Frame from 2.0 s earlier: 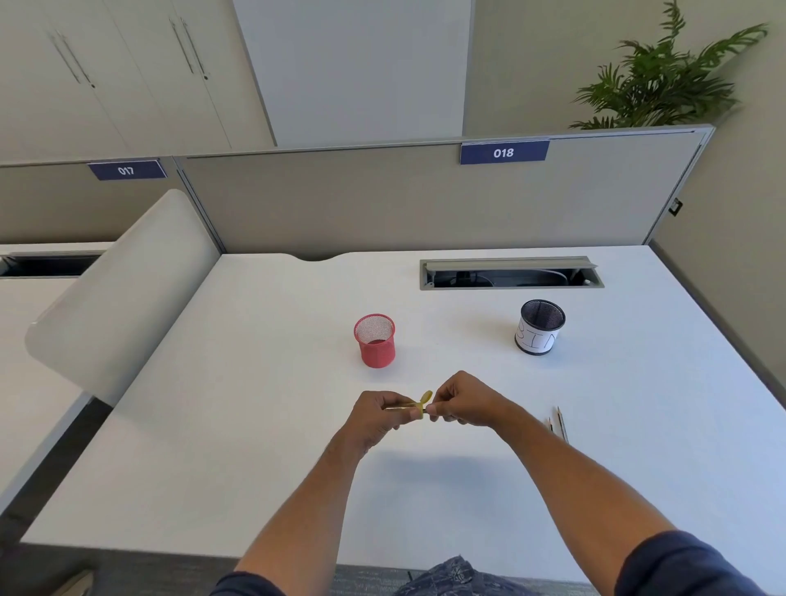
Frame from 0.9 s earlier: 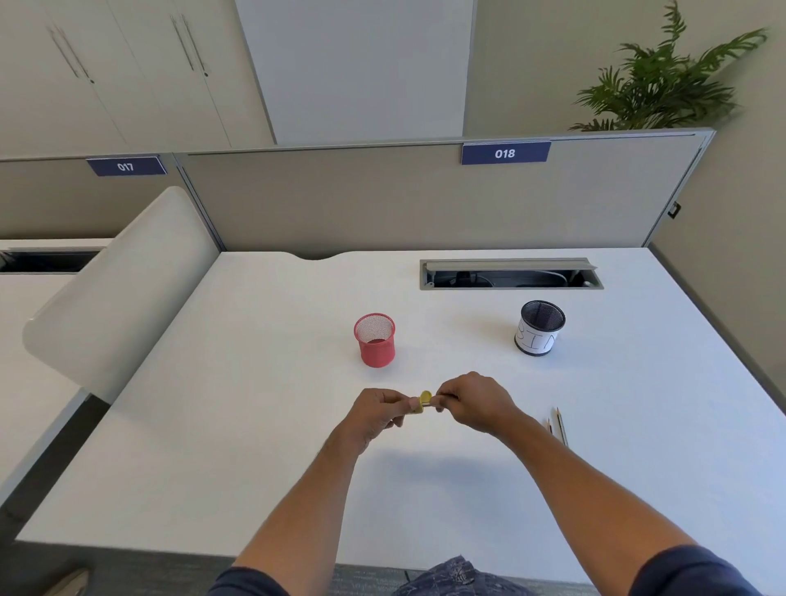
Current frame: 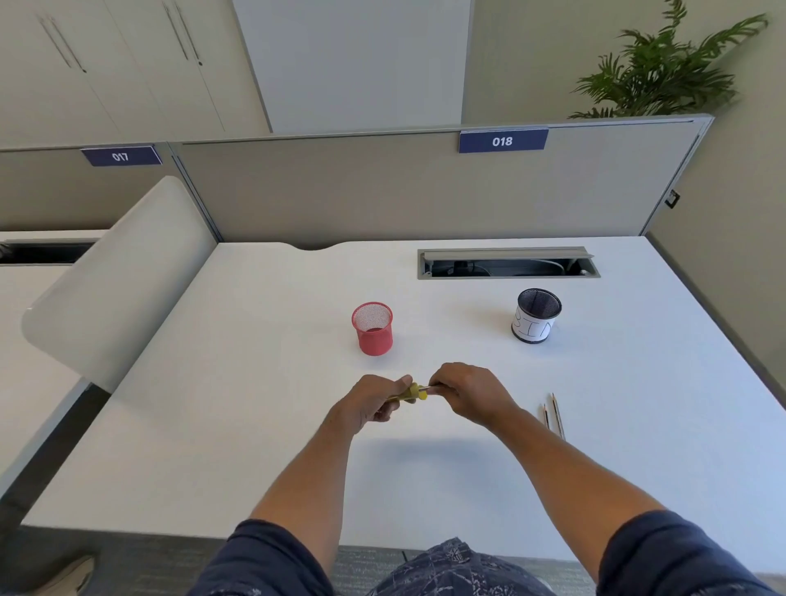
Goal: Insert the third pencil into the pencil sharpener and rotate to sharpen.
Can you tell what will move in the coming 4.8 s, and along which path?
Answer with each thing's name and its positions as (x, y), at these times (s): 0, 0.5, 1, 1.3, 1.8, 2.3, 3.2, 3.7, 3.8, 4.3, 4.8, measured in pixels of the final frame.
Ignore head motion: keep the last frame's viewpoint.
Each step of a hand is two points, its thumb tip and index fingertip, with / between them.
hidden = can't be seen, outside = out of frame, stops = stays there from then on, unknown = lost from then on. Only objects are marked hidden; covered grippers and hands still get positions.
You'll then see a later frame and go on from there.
yellow pencil sharpener: (411, 393) (411, 393) (410, 398) (419, 396) (414, 399) (415, 387) (423, 397) (423, 407) (421, 402) (413, 391) (419, 405)
dark striped pencil: (435, 390) (430, 399) (435, 392) (438, 394) (434, 407) (429, 389) (450, 398) (438, 411) (439, 407) (441, 389) hidden
left hand: (409, 378)/(414, 401) (417, 402)/(414, 395) (408, 380)/(413, 407) (418, 389)/(417, 405) (421, 408)/(418, 405) (415, 387)/(413, 401) (426, 396)/(416, 411) (424, 415)/(419, 416) (420, 407)/(415, 412) (412, 389)/(405, 403) (420, 413)/(415, 411)
right hand: (432, 386)/(436, 387) (431, 393)/(437, 411) (436, 394)/(432, 392) (438, 392)/(441, 397) (433, 413)/(438, 415) (431, 387)/(435, 391) (434, 396)/(439, 402) (426, 414)/(432, 432) (423, 410)/(427, 423) (433, 395)/(431, 395) (424, 406)/(433, 428)

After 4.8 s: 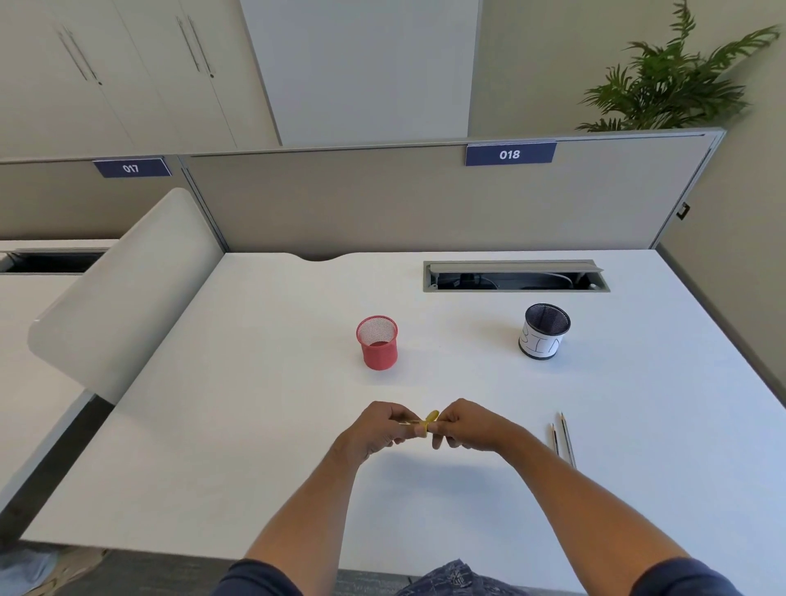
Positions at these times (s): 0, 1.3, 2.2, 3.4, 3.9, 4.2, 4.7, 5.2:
yellow pencil sharpener: (424, 424) (435, 415) (443, 420) (441, 408) (438, 417) (435, 415) (436, 409) (447, 417)
dark striped pencil: hidden hidden hidden hidden (469, 431) (476, 429) (494, 429) (478, 411)
left hand: (424, 433)/(420, 431) (440, 425)/(435, 425) (447, 433)/(444, 426) (443, 418)/(442, 413) (445, 431)/(447, 419) (441, 423)/(440, 417) (443, 414)/(440, 416) (448, 415)/(448, 424)
right hand: (428, 425)/(438, 449) (443, 424)/(449, 434) (455, 422)/(462, 440) (451, 410)/(458, 426) (456, 420)/(459, 444) (457, 416)/(456, 435) (472, 419)/(471, 425) (451, 422)/(467, 426)

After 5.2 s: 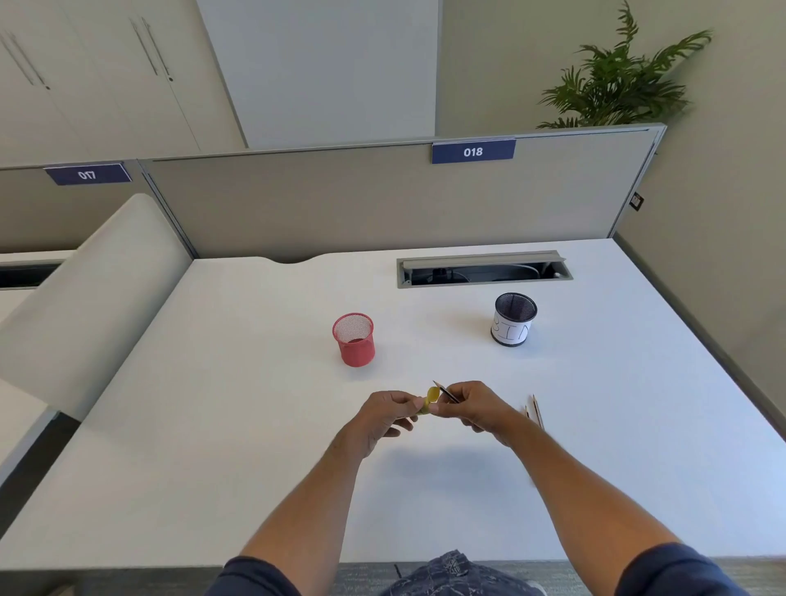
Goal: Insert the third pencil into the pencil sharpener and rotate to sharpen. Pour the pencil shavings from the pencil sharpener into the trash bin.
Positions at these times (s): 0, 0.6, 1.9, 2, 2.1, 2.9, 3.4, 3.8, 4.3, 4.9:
yellow pencil sharpener: (424, 404) (420, 404) (415, 400) (415, 400) (416, 400) (411, 404) (415, 397) (412, 394) (419, 391) (458, 347)
dark striped pencil: (452, 396) (451, 406) (505, 414) (512, 439) (513, 441) hidden hidden (523, 419) stops
left hand: (424, 402)/(425, 412) (419, 402)/(422, 412) (414, 404)/(415, 406) (414, 405)/(416, 406) (415, 404)/(416, 407) (411, 406)/(411, 409) (415, 400)/(415, 404) (411, 391)/(411, 404) (421, 387)/(420, 399) (462, 349)/(460, 351)
right hand: (428, 409)/(444, 412) (436, 404)/(443, 425) (505, 420)/(506, 427) (508, 425)/(508, 430) (510, 428)/(508, 434) (499, 409)/(507, 417) (421, 368)/(413, 374) (423, 397)/(419, 393) (424, 389)/(418, 385) (467, 342)/(463, 343)

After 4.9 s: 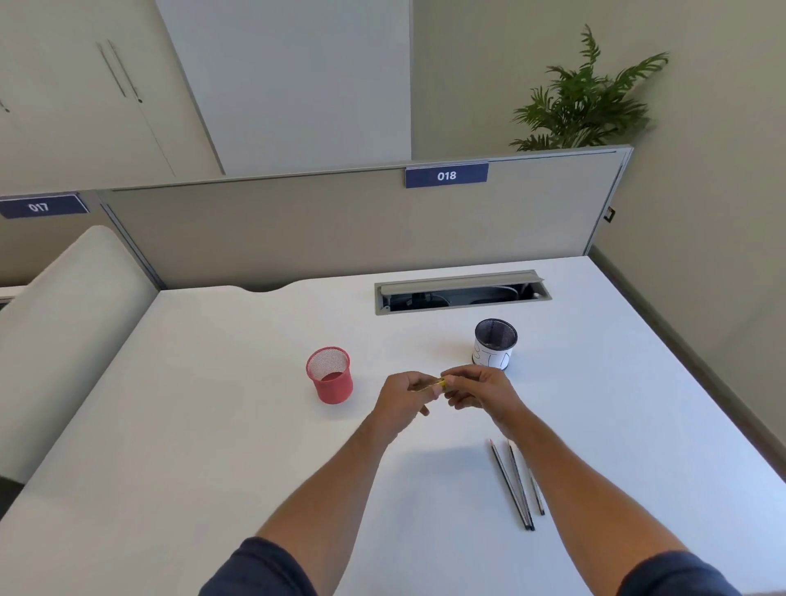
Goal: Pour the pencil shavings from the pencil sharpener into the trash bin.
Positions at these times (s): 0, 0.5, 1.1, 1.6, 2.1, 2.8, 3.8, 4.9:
yellow pencil sharpener: (437, 385) (473, 332) (480, 316) (478, 321) (486, 309) (482, 307) (476, 306) (390, 355)
left hand: (441, 387)/(439, 388) (482, 337)/(478, 336) (485, 318)/(482, 323) (475, 318)/(470, 333) (496, 320)/(482, 323) (493, 315)/(484, 317) (485, 314)/(482, 315) (387, 351)/(388, 355)
right hand: (446, 380)/(443, 379) (486, 324)/(483, 336) (490, 312)/(492, 323) (505, 317)/(508, 325) (515, 313)/(516, 310) (503, 320)/(507, 314) (507, 329)/(508, 319) (412, 353)/(414, 346)

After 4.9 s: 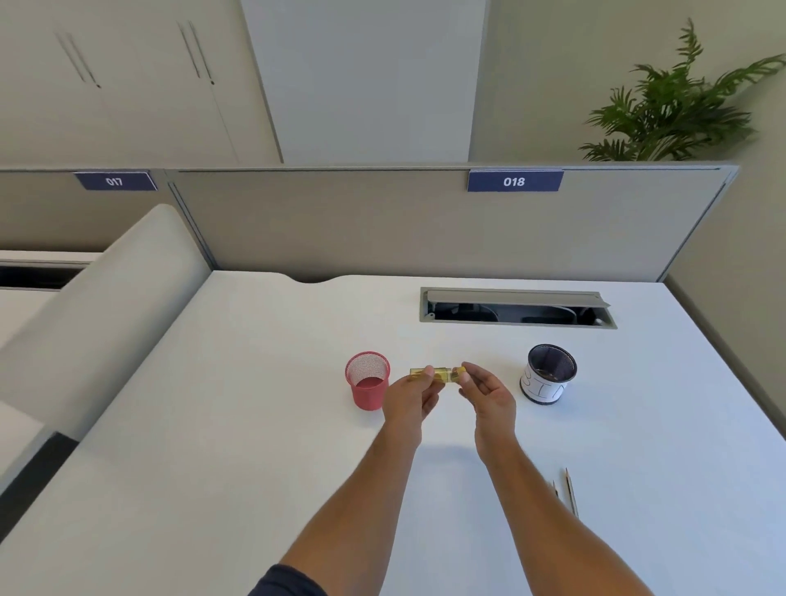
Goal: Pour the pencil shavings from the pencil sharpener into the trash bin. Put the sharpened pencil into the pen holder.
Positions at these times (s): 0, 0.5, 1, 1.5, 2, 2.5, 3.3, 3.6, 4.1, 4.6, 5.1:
yellow pencil sharpener: (436, 374) (429, 395) (430, 476) (433, 499) (446, 495) (441, 505) stops
dark striped pencil: (549, 484) (549, 484) (549, 484) (549, 484) (549, 484) (549, 484) (509, 499) (494, 504) (397, 351) (361, 352) (366, 368)
dark striped pencil: (556, 493) (556, 493) (556, 493) (556, 493) (556, 493) (551, 489) (542, 484) (535, 489) (437, 386) (396, 348) (380, 365)
left hand: (432, 368)/(432, 372) (433, 398)/(432, 395) (438, 482)/(428, 500) (425, 494)/(428, 513) (456, 498)/(440, 484) (529, 516)/(530, 498) (509, 498)/(513, 490) (491, 459)/(499, 445) (393, 334)/(395, 308) (355, 337)/(360, 325) (363, 344)/(365, 339)
right hand: (460, 375)/(462, 367) (446, 393)/(443, 399) (427, 463)/(438, 475) (440, 480)/(443, 486) (457, 478)/(460, 478) (570, 495)/(561, 502) (554, 496)/(550, 508) (538, 454)/(536, 459) (459, 360)/(463, 351) (419, 331)/(419, 326) (394, 350)/(388, 346)

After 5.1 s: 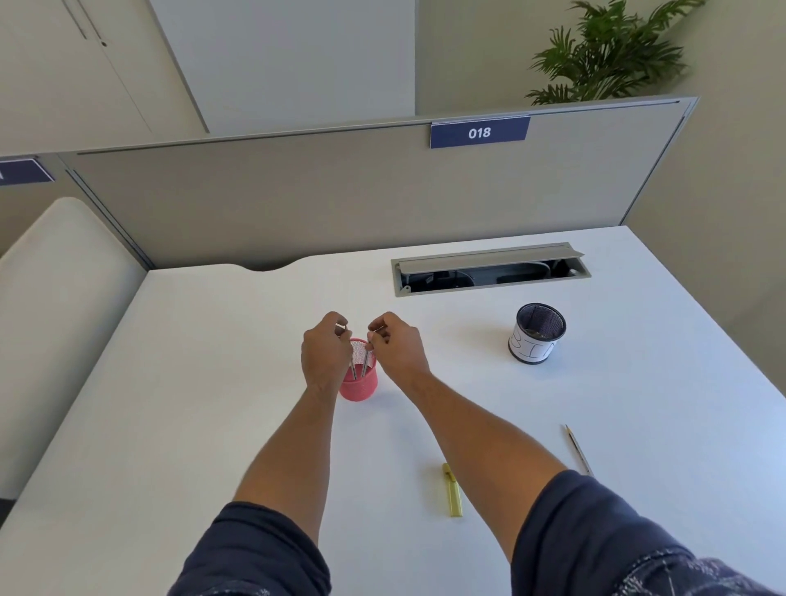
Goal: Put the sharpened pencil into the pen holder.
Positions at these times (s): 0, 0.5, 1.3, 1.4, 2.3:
dark striped pencil: (578, 451) (578, 451) (584, 444) (583, 442) (378, 343)
left hand: (343, 333)/(345, 327) (358, 345)/(339, 333) (374, 369)/(330, 354) stops
right hand: (379, 335)/(372, 332) (383, 341)/(389, 317) (593, 464)/(593, 465) (590, 469)/(586, 466) (399, 326)/(399, 323)

